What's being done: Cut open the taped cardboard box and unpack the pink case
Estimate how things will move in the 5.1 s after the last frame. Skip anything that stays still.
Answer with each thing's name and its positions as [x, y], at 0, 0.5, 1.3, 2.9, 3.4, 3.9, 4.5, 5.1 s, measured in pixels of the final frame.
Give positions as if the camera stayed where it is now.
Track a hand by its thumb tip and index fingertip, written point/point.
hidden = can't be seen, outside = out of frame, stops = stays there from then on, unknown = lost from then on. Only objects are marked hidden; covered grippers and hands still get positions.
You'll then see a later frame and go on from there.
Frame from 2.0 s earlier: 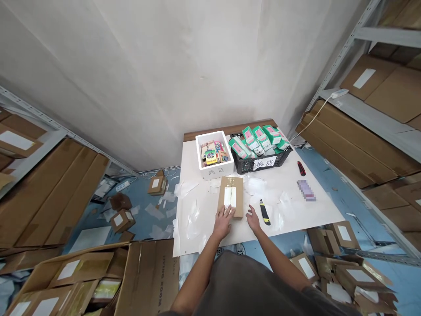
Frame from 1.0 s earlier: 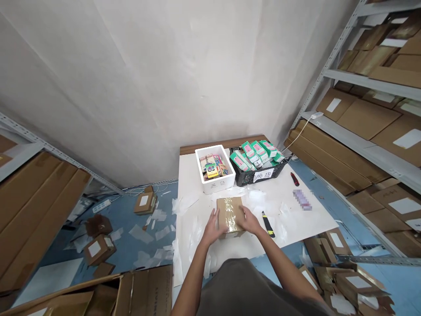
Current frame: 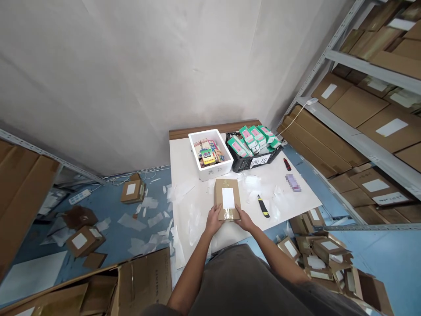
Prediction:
small taped cardboard box: [228, 199] [236, 200] [236, 200] [237, 200] [234, 203] [234, 201] [237, 200] [242, 197]
yellow and black utility knife: [263, 207] [263, 207] [263, 207] hidden [230, 189] [232, 189] [253, 215] [264, 195]
left hand: [225, 221]/[220, 204] [233, 192]/[223, 182] [232, 198]/[218, 192] [245, 211]/[229, 192] [237, 213]/[227, 190] [238, 211]/[226, 190] [236, 211]/[225, 190] [249, 212]/[241, 195]
right hand: [236, 222]/[235, 204] [243, 185]/[243, 179] [241, 193]/[242, 185] unknown

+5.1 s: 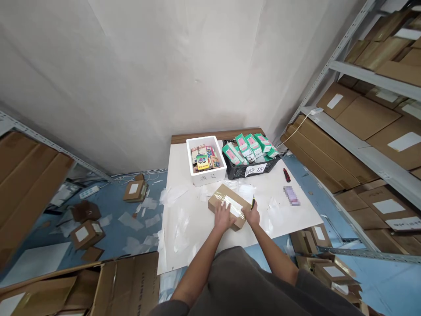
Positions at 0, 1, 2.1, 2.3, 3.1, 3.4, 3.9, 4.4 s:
small taped cardboard box: [230, 205] [227, 211] [229, 212] [228, 213] [229, 214] [230, 213] [234, 211] [228, 214]
yellow and black utility knife: [253, 205] [253, 208] [262, 215] [259, 216] [260, 212] [258, 218] [240, 188] [251, 209]
left hand: [235, 221]/[230, 203] [240, 231]/[238, 209] [239, 215]/[233, 202] [238, 216]/[229, 198] [239, 212]/[231, 200] [239, 209]/[231, 200] [229, 224]/[224, 211] [234, 237]/[237, 219]
right hand: [243, 208]/[254, 200] [251, 212]/[257, 211] [260, 213]/[262, 224] [261, 213]/[259, 221] [263, 215]/[262, 211] [254, 218]/[256, 215] [234, 191]/[240, 188] [243, 216]/[248, 211]

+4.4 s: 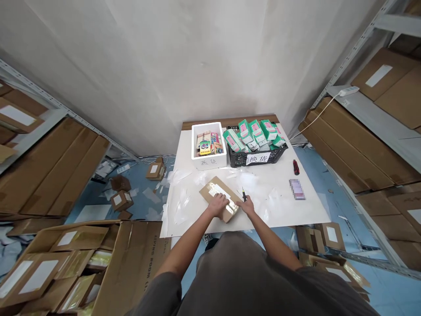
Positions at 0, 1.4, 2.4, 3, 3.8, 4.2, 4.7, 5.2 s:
small taped cardboard box: [220, 198] [215, 198] [216, 198] [215, 196] [216, 198] [219, 195] [215, 189] [216, 191]
yellow and black utility knife: [244, 197] [240, 198] [247, 205] [238, 202] [240, 207] [241, 183] [230, 196] [232, 202]
left hand: [222, 220]/[228, 204] [229, 217]/[228, 193] [227, 204]/[222, 184] [226, 195]/[222, 184] [225, 195]/[219, 185] [215, 204]/[209, 190] [206, 196]/[204, 187] [211, 202]/[211, 195]
right hand: [236, 203]/[242, 199] [238, 202]/[245, 202] [248, 199]/[246, 208] [238, 206]/[239, 203] [230, 203]/[238, 203] [233, 183]/[238, 186] [222, 190]/[224, 187] [229, 194]/[231, 194]

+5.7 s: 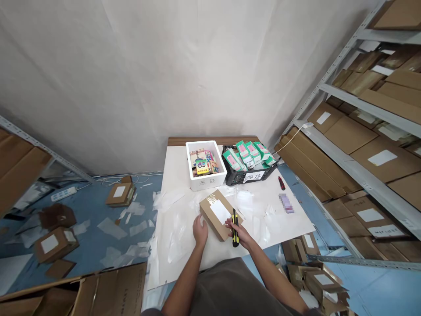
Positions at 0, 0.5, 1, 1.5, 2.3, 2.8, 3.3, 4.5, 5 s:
small taped cardboard box: [220, 213] [221, 214] [219, 217] [218, 213] [220, 214] [212, 210] [210, 214] stops
yellow and black utility knife: [235, 228] [217, 201] [214, 201] [226, 207] [246, 217] [235, 205] [237, 208] [238, 223] [240, 225]
left hand: [206, 218]/[201, 212] [216, 224]/[210, 201] [215, 226]/[210, 201] [216, 226]/[211, 201] [215, 228]/[210, 203] [218, 235]/[225, 216] [217, 237]/[223, 217] [222, 239]/[225, 215] [221, 239]/[224, 217]
right hand: [230, 220]/[227, 220] [218, 206]/[215, 195] [214, 209]/[214, 196] unknown

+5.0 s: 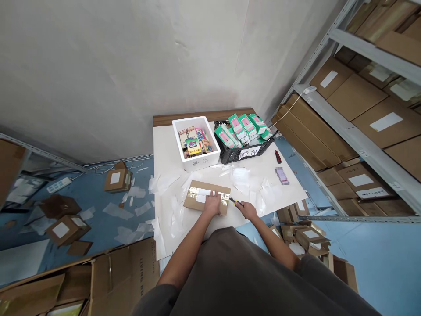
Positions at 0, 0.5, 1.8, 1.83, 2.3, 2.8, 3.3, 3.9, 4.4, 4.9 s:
small taped cardboard box: [207, 197] [207, 197] [208, 201] [208, 201] [210, 201] [212, 199] [229, 197] [225, 194] [224, 200] [223, 201]
yellow and black utility knife: [236, 203] [236, 201] [234, 204] [234, 204] [237, 202] [238, 200] [248, 182] [247, 190] [248, 191] [249, 198]
left hand: [218, 217]/[220, 196] [220, 216]/[221, 195] [219, 200]/[217, 188] [219, 201]/[217, 188] [220, 201]/[217, 188] [222, 196]/[214, 186] [229, 217]/[234, 199] [238, 214]/[238, 197] [239, 215]/[235, 196] [238, 217]/[234, 195]
right hand: [235, 202]/[239, 210] [236, 199]/[240, 200] [234, 208]/[236, 204] [235, 208]/[237, 205] [241, 205]/[243, 204] [228, 200]/[233, 198] [240, 187]/[247, 184] [242, 195]/[247, 191] [248, 195]/[249, 195] [250, 201]/[254, 203]

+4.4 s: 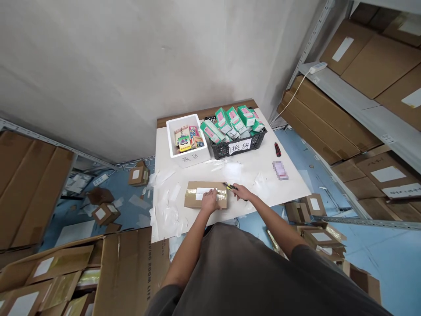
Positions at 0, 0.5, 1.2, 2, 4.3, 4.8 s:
small taped cardboard box: [206, 195] [205, 196] [206, 196] [206, 196] [223, 186] [223, 186]
yellow and black utility knife: [230, 187] [230, 193] [241, 199] [229, 196] [233, 189] [235, 189]
left hand: [220, 210]/[218, 191] [220, 211]/[217, 190] [216, 200]/[212, 184] [216, 193]/[212, 183] [213, 192]/[210, 188] [222, 195]/[218, 176]
right hand: [230, 190]/[232, 191] [230, 196]/[237, 199] [239, 199]/[243, 206] [230, 200]/[233, 197] [228, 184]/[225, 183] [228, 185]/[227, 185]

